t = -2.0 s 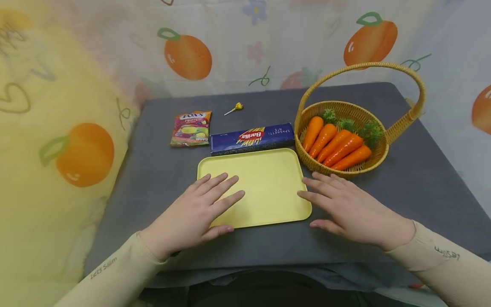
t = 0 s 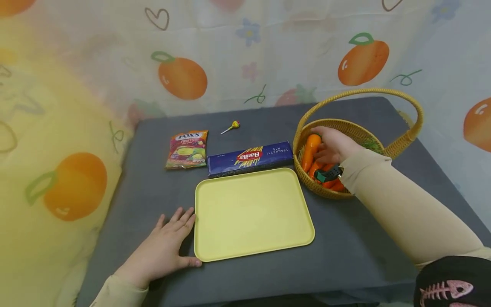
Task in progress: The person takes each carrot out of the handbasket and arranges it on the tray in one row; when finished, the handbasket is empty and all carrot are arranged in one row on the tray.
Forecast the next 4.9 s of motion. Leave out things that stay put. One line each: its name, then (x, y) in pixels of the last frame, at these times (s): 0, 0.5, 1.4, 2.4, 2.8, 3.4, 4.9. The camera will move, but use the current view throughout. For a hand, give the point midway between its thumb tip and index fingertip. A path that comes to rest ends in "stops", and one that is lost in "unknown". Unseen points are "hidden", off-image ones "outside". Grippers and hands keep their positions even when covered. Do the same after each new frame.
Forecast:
orange toy carrot: (311, 151) (310, 151) (319, 148) (221, 218) (210, 226) (213, 225) (218, 223)
right hand: (311, 131) (305, 144) (318, 138) (218, 203) (203, 212) (206, 212) (343, 124)

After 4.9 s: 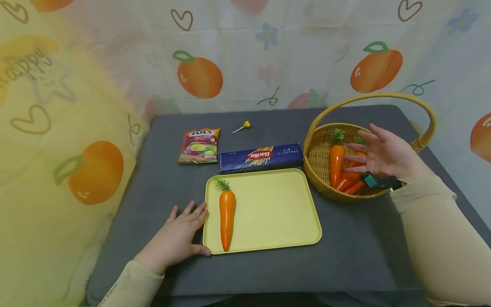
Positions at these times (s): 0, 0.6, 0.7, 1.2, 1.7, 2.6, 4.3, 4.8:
orange toy carrot: (336, 164) (328, 162) (322, 161) (317, 159) (322, 150) (297, 179) (234, 217) (234, 217)
right hand: (355, 127) (340, 135) (334, 136) (310, 146) (314, 137) (293, 161) (240, 200) (258, 173)

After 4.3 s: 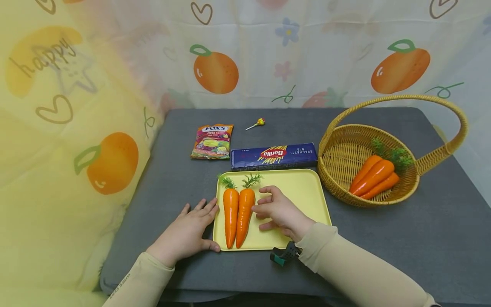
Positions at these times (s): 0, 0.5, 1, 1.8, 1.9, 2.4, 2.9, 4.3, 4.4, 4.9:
orange toy carrot: (374, 177) (374, 177) (374, 177) (374, 177) (374, 177) (361, 169) (348, 164) (332, 172) (322, 179) (286, 200)
right hand: (251, 198) (271, 172) (331, 142) (407, 153) (404, 155) (374, 151) (343, 147) (334, 151) (324, 157) (282, 177)

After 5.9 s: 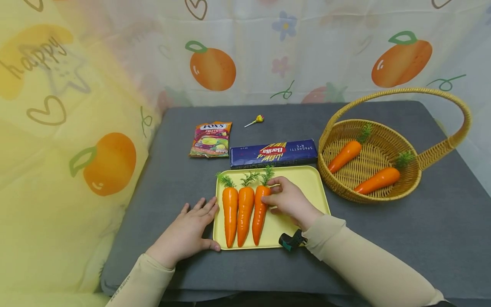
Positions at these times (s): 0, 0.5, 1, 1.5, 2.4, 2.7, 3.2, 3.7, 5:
orange toy carrot: (346, 155) (346, 155) (346, 155) (346, 155) (342, 154) (337, 150) (337, 149) (342, 145) (303, 192)
right hand: (259, 192) (269, 185) (311, 143) (371, 121) (364, 140) (349, 136) (329, 144) (333, 140) (293, 181)

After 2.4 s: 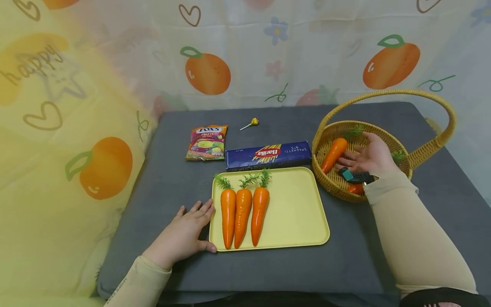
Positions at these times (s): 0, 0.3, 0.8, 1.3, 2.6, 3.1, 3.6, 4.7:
orange toy carrot: (335, 154) (329, 151) (329, 149) (335, 145) (297, 192) (284, 206) (274, 209) (274, 210)
right hand: (356, 140) (342, 137) (322, 144) (326, 141) (288, 181) (277, 196) (277, 199) (393, 146)

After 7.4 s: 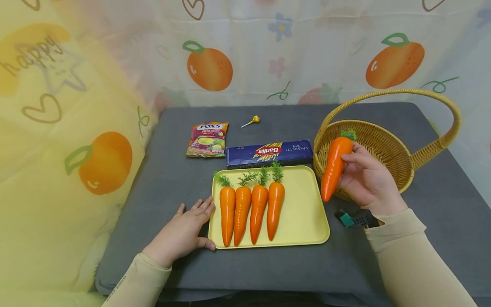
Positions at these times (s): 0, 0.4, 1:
orange toy carrot: (335, 166) (307, 196) (297, 210)
right hand: (335, 147) (304, 175) (292, 193)

